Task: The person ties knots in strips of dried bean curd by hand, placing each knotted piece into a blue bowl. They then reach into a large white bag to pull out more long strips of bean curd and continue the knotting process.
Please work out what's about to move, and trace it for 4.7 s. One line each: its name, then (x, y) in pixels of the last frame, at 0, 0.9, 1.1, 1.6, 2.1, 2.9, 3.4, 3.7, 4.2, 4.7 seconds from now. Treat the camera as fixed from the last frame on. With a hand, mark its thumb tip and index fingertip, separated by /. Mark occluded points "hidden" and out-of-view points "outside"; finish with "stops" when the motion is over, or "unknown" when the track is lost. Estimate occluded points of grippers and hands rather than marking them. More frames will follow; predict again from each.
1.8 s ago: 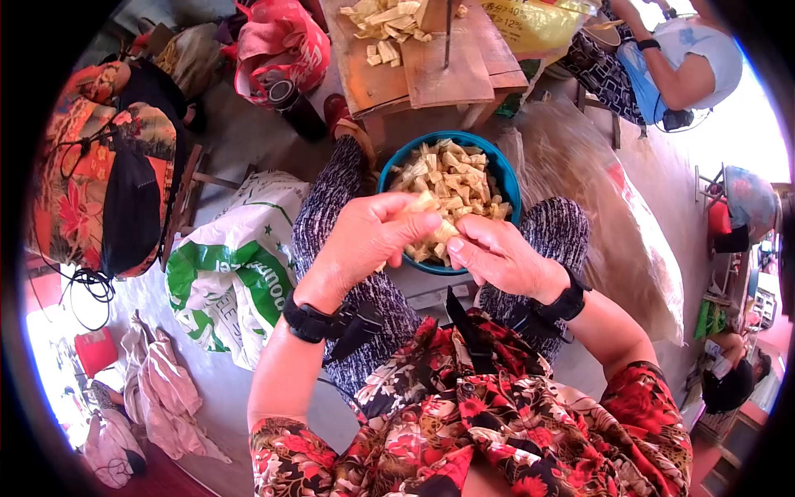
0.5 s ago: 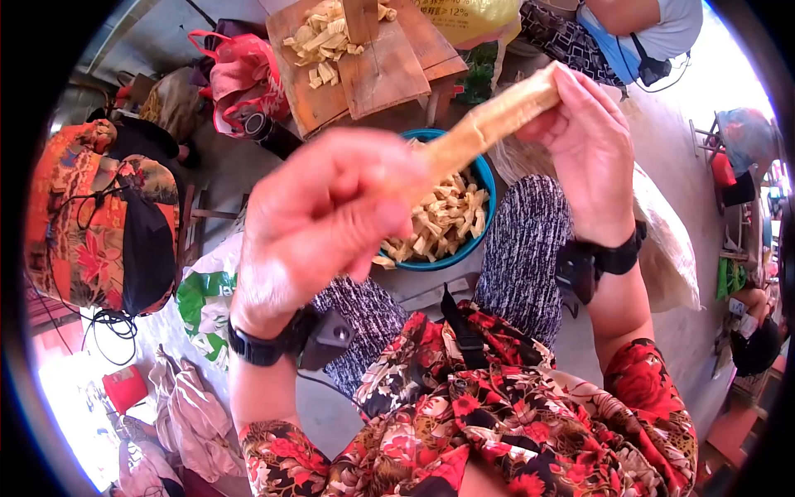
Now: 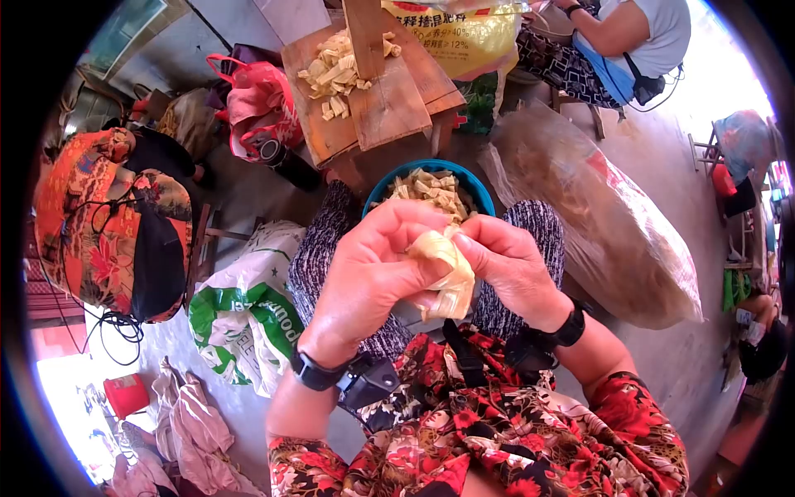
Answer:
long dried bean curd strip: (447, 267) (442, 240) (454, 243) (408, 206) (363, 98) (427, 234) (438, 241) (426, 227) (417, 212) (383, 142)
left hand: (446, 247)/(438, 238) (444, 240)/(458, 251) (457, 263)/(453, 249) (386, 216)/(382, 201) (357, 96)/(351, 107) (421, 221)/(417, 202) (427, 231)/(419, 200) (422, 236)/(442, 243) (372, 225)/(368, 220) (356, 151)/(353, 152)
right hand: (462, 239)/(448, 249) (480, 227)/(474, 202) (477, 233)/(473, 262) (436, 205)/(449, 236) (408, 83)/(422, 90) (445, 207)/(440, 229) (464, 225)/(446, 186) (453, 215)/(436, 175) (462, 193)/(446, 217) (406, 139)/(420, 157)

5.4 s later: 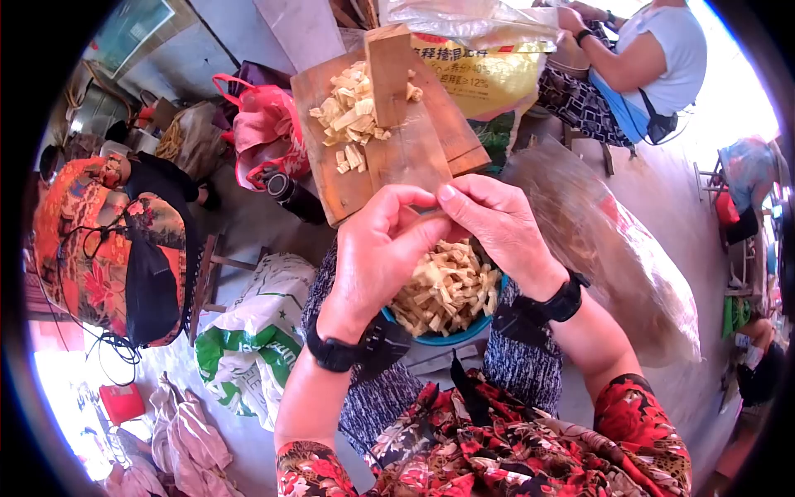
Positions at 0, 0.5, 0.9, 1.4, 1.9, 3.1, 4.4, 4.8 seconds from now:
long dried bean curd strip: (431, 214) (482, 265) (463, 348) (468, 336) (472, 346) (429, 259) (478, 336) (471, 302)
left hand: (436, 222)/(425, 204) (447, 329)/(449, 311) (439, 336)/(451, 318) (469, 332)/(470, 317) (466, 349)/(485, 341) (397, 256)/(393, 254) (475, 320)/(476, 291) (463, 314)/(466, 287)
right hand: (447, 190)/(443, 211) (538, 221)/(516, 235) (509, 350)/(498, 351) (484, 351)/(495, 300) (500, 343)/(487, 293) (463, 263)/(466, 285) (486, 296)/(478, 297) (486, 308)/(489, 254)

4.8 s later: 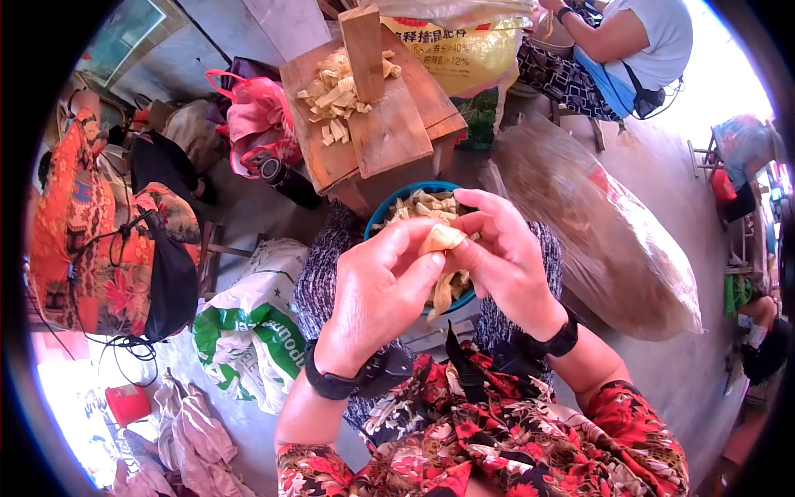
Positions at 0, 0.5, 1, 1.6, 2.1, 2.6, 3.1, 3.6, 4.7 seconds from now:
long dried bean curd strip: (442, 242) (427, 272) (434, 255) (382, 144) (399, 133) (439, 266) (434, 263) (452, 273) (452, 282)
left hand: (436, 254)/(436, 228) (420, 266)/(449, 269) (395, 261)/(389, 260) (358, 149)/(354, 156) (395, 144)/(393, 152) (414, 258)/(422, 244) (428, 264)/(431, 247) (440, 273)/(472, 285) (431, 281)/(427, 263)
right hand: (457, 247)/(458, 197) (455, 258)/(446, 216) (485, 237)/(460, 253) (404, 137)/(416, 148) (404, 132)/(402, 149) (464, 245)/(464, 263) (451, 282)/(452, 221) (485, 263)/(473, 219) (467, 277)/(473, 310)

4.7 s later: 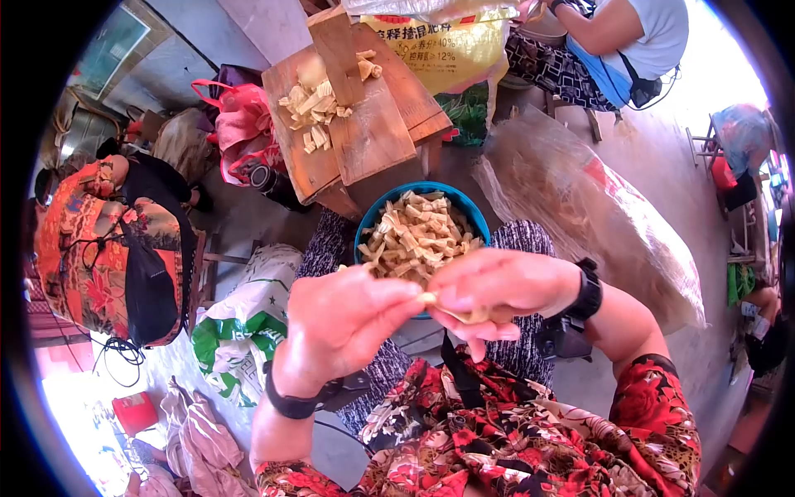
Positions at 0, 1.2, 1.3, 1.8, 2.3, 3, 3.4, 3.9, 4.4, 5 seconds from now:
long dried bean curd strip: (430, 299) (371, 170) (363, 150) (370, 133) (424, 271) (462, 267) (451, 295) (466, 277) (430, 291) (414, 333)
left hand: (409, 298)/(402, 280) (352, 176)/(348, 184) (341, 152)/(335, 161) (362, 147)/(359, 149) (409, 256)/(412, 252) (451, 283)/(452, 261) (444, 284)/(473, 282) (412, 287)/(413, 278) (393, 285)/(388, 279) (369, 335)/(366, 348)
right hand: (444, 294)/(453, 328) (395, 163)/(400, 170) (385, 141)/(397, 149) (372, 140)/(380, 146) (453, 269)/(449, 266) (478, 270)/(479, 216) (479, 277)/(459, 216) (524, 259)/(516, 295) (466, 295)/(474, 323) (447, 314)/(431, 360)

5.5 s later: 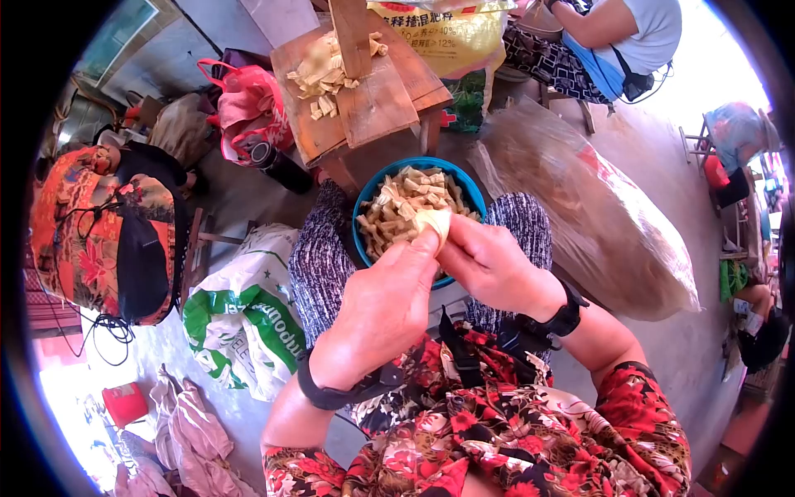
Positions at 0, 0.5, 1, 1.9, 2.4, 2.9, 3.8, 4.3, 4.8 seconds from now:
long dried bean curd strip: (432, 225) (425, 250) (424, 262) (408, 283) (440, 288) (385, 214) (420, 296) (416, 276) (442, 278)
left hand: (432, 267)/(431, 219) (389, 275)/(393, 256) (416, 280)/(416, 254) (391, 284)/(395, 306) (433, 286)/(431, 309) (287, 212)/(312, 202) (409, 285)/(411, 271) (405, 277)/(415, 259) (438, 271)/(424, 228)
right hand: (434, 249)/(439, 243) (441, 246)/(420, 253) (426, 272)/(423, 265) (435, 310)/(456, 297) (461, 294)/(477, 286) (461, 249)/(463, 251) (445, 315)/(442, 301) (426, 298)/(432, 287) (442, 301)/(441, 318)

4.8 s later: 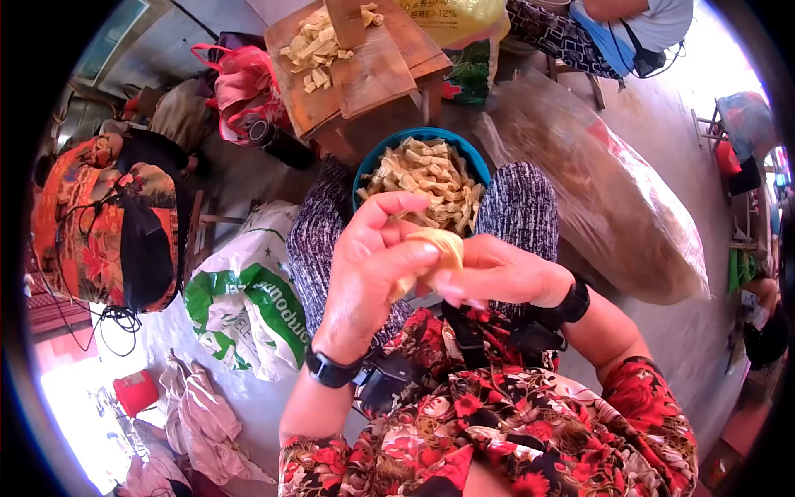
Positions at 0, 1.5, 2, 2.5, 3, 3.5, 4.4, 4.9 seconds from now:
long dried bean curd strip: (437, 252) (416, 253) (387, 236) (356, 179) (337, 88) (329, 58) (301, 80) (350, 57)
left hand: (431, 245)/(417, 199) (345, 209)/(358, 217) (362, 198)/(374, 210) (272, 151)/(292, 144) (295, 92)/(299, 84) (301, 69)/(303, 62) (291, 82)/(294, 78) (347, 56)/(347, 55)
right hand: (437, 277)/(437, 296) (453, 271)/(468, 288) (404, 249)/(425, 284) (420, 185)/(427, 208) (392, 73)/(395, 86) (380, 44)/(376, 73) (400, 48)/(417, 54) (375, 55)/(385, 49)

